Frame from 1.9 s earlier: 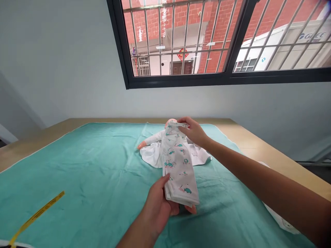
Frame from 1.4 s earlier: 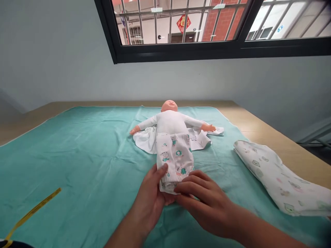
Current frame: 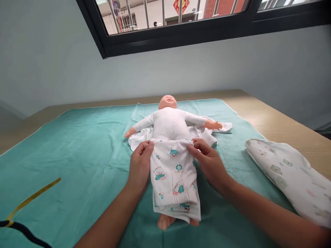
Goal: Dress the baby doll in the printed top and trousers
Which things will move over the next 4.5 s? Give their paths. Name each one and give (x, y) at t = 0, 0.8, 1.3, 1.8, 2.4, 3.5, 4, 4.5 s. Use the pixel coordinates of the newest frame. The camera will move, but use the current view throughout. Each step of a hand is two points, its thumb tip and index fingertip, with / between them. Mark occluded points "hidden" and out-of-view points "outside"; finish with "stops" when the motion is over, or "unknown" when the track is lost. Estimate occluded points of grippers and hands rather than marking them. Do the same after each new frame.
printed baby trousers: (174, 178) (174, 180) (171, 189) (31, 187) (62, 179) hidden (73, 179) (78, 189)
left hand: (156, 142)/(155, 151) (162, 149)/(159, 145) (155, 141)/(163, 144) (29, 147)/(42, 157) (83, 181)/(86, 163) unknown
right hand: (189, 146)/(194, 154) (187, 151)/(188, 149) (184, 154)/(181, 165) (49, 168)/(46, 169) (155, 172)/(155, 167) (201, 177)/(195, 178) (199, 177)/(194, 179) (202, 122)/(197, 121)

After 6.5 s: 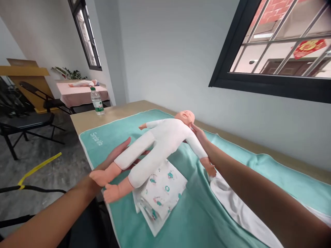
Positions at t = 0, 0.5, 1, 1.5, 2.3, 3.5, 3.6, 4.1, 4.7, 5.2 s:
baby doll: (164, 138) (147, 129) stops
printed baby top: (248, 214) (248, 214) (248, 214) (248, 214) (257, 211) (256, 214) (257, 214) (262, 217) (269, 225) (266, 224)
right hand: (191, 123)/(181, 126) (166, 118)/(160, 121) (171, 129)/(173, 127) outside/(327, 243) outside outside outside outside outside outside

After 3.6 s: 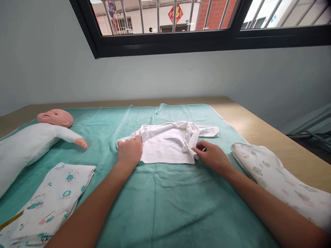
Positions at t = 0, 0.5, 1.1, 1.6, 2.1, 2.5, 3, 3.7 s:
printed baby top: (167, 143) (169, 143) (171, 144) (167, 144) (161, 142) (163, 139) (162, 141) (162, 138)
left hand: (140, 142)/(138, 143) (137, 140)/(137, 139) (168, 132)/(171, 126) (185, 123)/(192, 120) (173, 119)/(173, 117) (176, 114)/(174, 115) (172, 123)/(173, 116) (178, 142)/(174, 132)
right hand: (193, 147)/(197, 150) (207, 140)/(208, 142) (201, 143)/(199, 144) (209, 144)/(210, 135) (192, 157)/(183, 154) (187, 161)/(178, 161) (181, 165)/(170, 163) (183, 165)/(176, 164)

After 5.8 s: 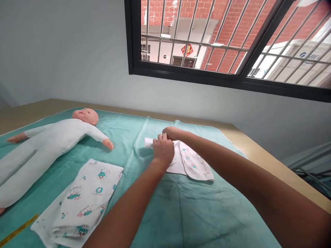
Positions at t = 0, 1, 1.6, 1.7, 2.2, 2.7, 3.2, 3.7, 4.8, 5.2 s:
printed baby top: (182, 157) (185, 151) (192, 153) (193, 153) (189, 151) (185, 156) (184, 157) (182, 156) stops
left hand: (172, 143)/(169, 143) (161, 138)/(162, 137) (180, 147)/(179, 144) (178, 143)/(178, 142) (178, 136)/(178, 134) (173, 131)/(171, 135) (180, 135)/(172, 138) (172, 130)/(170, 132) (165, 173)/(164, 177) (164, 153)/(169, 150)
right hand: (162, 135)/(163, 135) (178, 158)/(177, 148) (179, 163)/(181, 163) (179, 163)/(184, 166) (184, 167)/(185, 166) (195, 139)/(191, 140) (185, 138)/(184, 139) (186, 138)/(185, 139) (177, 144)/(173, 145) (177, 146)/(171, 145)

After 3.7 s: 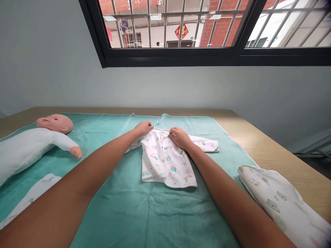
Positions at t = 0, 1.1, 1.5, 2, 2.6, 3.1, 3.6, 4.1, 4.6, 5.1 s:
printed baby top: (165, 156) (159, 158) (158, 158) (160, 158) (160, 157) (160, 157) (163, 156) (161, 153) (161, 153) (162, 156)
left hand: (153, 127)/(151, 130) (130, 185)/(130, 189) (133, 158)/(140, 154) (126, 145)/(125, 145) (123, 135)/(125, 134) (156, 141)/(154, 134) (165, 178)/(164, 156) (150, 178)/(153, 176) (150, 189)/(156, 177) (136, 186)/(145, 187)
right hand: (169, 135)/(169, 135) (156, 143)/(154, 145) (155, 146)/(150, 146) (149, 150)/(146, 154) (151, 147)/(151, 150) (160, 142)/(157, 138) (167, 132)/(164, 128) (165, 188)/(162, 171) (171, 189)/(160, 183) (195, 184)/(192, 180)

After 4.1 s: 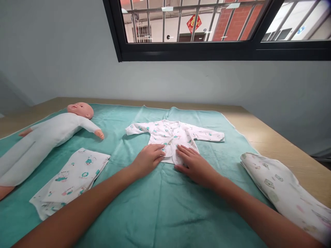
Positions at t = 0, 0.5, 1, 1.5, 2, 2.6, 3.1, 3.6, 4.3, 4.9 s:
printed baby top: (172, 139) (172, 139) (173, 141) (173, 141) (173, 143) (174, 144) (173, 144) (174, 145) stops
left hand: (163, 157)/(165, 157) (163, 165)/(168, 157) (152, 162)/(159, 164) (153, 159)/(154, 161) (150, 159)/(156, 159) (155, 163)/(156, 165) (133, 133)/(128, 130) (129, 126)/(130, 122) (164, 132)/(163, 127) (159, 129)/(158, 124)
right hand: (176, 165)/(173, 153) (181, 166)/(171, 161) (202, 165)/(199, 162) (206, 162)/(198, 159) (204, 167)/(196, 164) (203, 170)/(197, 165) (199, 172)/(185, 166) (196, 172)/(186, 171) (190, 147)/(189, 138) (211, 130)/(217, 131)

